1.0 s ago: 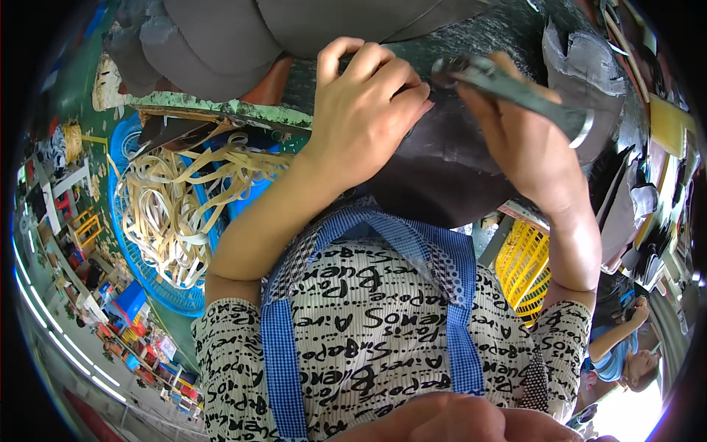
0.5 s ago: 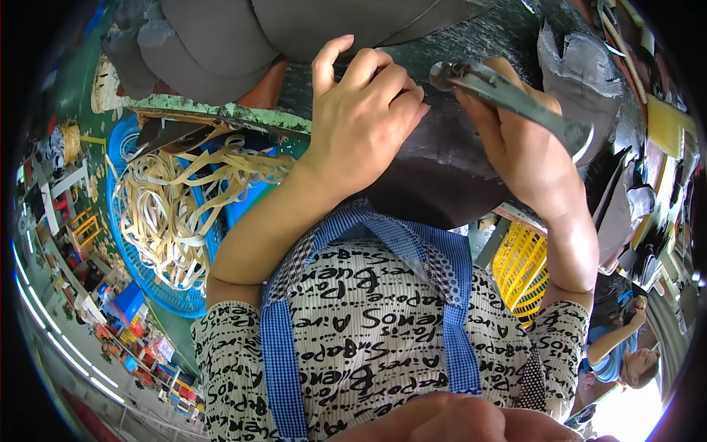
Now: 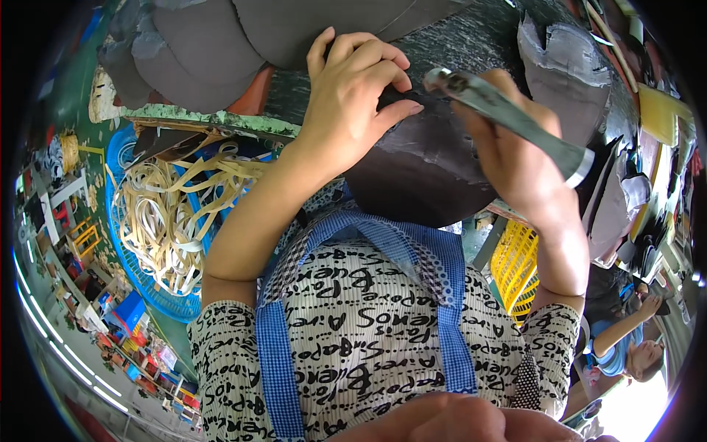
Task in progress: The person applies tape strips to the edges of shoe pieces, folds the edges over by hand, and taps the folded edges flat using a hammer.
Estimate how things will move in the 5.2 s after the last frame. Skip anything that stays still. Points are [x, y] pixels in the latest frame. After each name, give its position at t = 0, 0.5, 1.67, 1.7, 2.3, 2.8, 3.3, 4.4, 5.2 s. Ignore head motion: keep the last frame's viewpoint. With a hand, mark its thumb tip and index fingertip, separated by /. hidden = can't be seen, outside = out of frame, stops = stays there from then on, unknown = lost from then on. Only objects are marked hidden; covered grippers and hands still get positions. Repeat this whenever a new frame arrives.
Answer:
metal cobbler's hammer: [506, 115] [477, 91] outside outside [515, 14] [517, 163] [522, 140] [552, 121] [524, 118]
dark leather shoe piece: [422, 164] [426, 165] [567, 98] stops
dark leather shoe piece: [320, 18] [320, 18] [320, 18] [320, 18] [411, 153] [398, 162] [400, 163] [416, 166] [418, 169]
left hand: [409, 107]/[398, 90] [413, 114]/[410, 102] outside outside [445, 109]/[466, 102] [439, 111]/[461, 101] [439, 114]/[465, 103] [432, 108]/[445, 100] [424, 108]/[439, 100]
right hand: [455, 105]/[472, 94] [444, 96]/[449, 84] outside outside [530, 30]/[529, 29] [490, 149]/[505, 154] [500, 136]/[514, 136] [505, 112]/[511, 105] [488, 107]/[500, 102]

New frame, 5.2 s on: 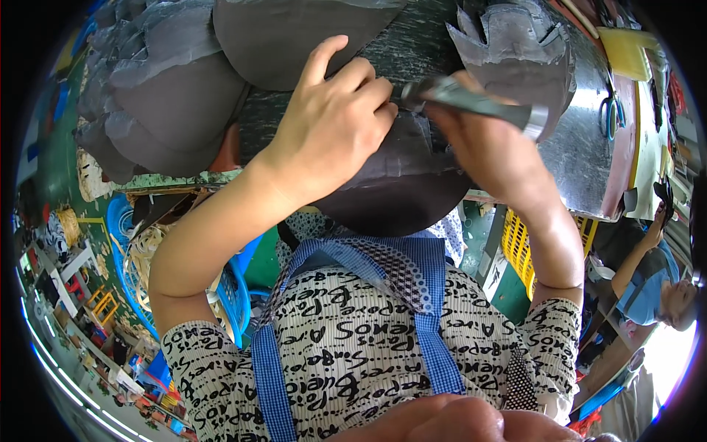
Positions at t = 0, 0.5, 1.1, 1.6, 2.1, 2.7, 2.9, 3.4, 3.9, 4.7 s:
metal cobbler's hammer: [473, 103] [451, 111] [428, 91] [423, 92] [416, 90] [433, 106] [444, 98] [442, 101] [423, 124] [541, 83]
dark leather shoe piece: [395, 179] [393, 177] [394, 174] [395, 174] [398, 174] [398, 175] [405, 172] [407, 175] [387, 180] [500, 64]
left hand: [375, 124]/[387, 112] [359, 125]/[365, 111] [353, 134]/[355, 121] [352, 134]/[350, 121] [353, 138]/[348, 121] [362, 133]/[350, 123] [365, 137]/[357, 130] [366, 137]/[357, 131] [358, 137]/[337, 122] outside
right hand: [433, 104]/[444, 95] [415, 112]/[425, 100] [391, 112]/[403, 97] [384, 111]/[393, 94] [377, 114]/[383, 101] [395, 115]/[405, 103] [390, 110]/[405, 98] [390, 111]/[382, 97] [378, 129]/[385, 106] [518, 84]/[522, 77]

